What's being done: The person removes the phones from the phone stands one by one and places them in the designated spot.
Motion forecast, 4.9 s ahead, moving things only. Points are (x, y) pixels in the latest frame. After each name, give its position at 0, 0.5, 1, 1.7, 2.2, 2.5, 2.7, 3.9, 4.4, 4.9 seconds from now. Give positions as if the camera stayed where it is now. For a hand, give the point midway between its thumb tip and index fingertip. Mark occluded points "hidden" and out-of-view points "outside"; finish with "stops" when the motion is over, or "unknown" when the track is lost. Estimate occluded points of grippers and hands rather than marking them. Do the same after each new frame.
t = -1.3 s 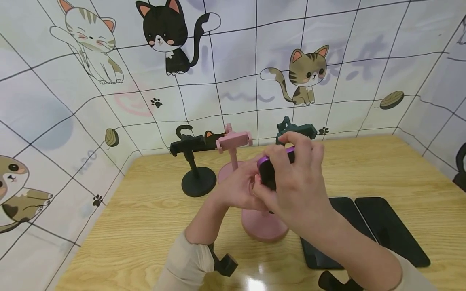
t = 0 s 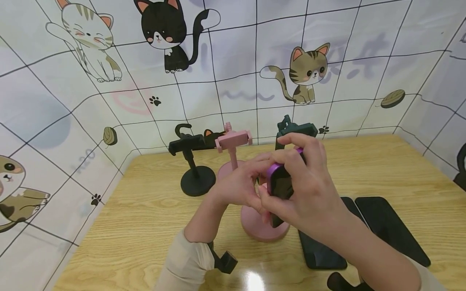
purple phone: (282, 188) (284, 191) (286, 193) (289, 195) (304, 198) (311, 200) (315, 200) (412, 237) (436, 240) (441, 239)
pink phone stand: (265, 206) (264, 207) (264, 207) (265, 207) (267, 207) (269, 207) (271, 206) (311, 186) (338, 169) (346, 160)
left hand: (281, 195) (283, 190) (285, 190) (287, 185) (288, 185) (292, 184) (294, 183) (335, 155) (366, 140) (375, 131)

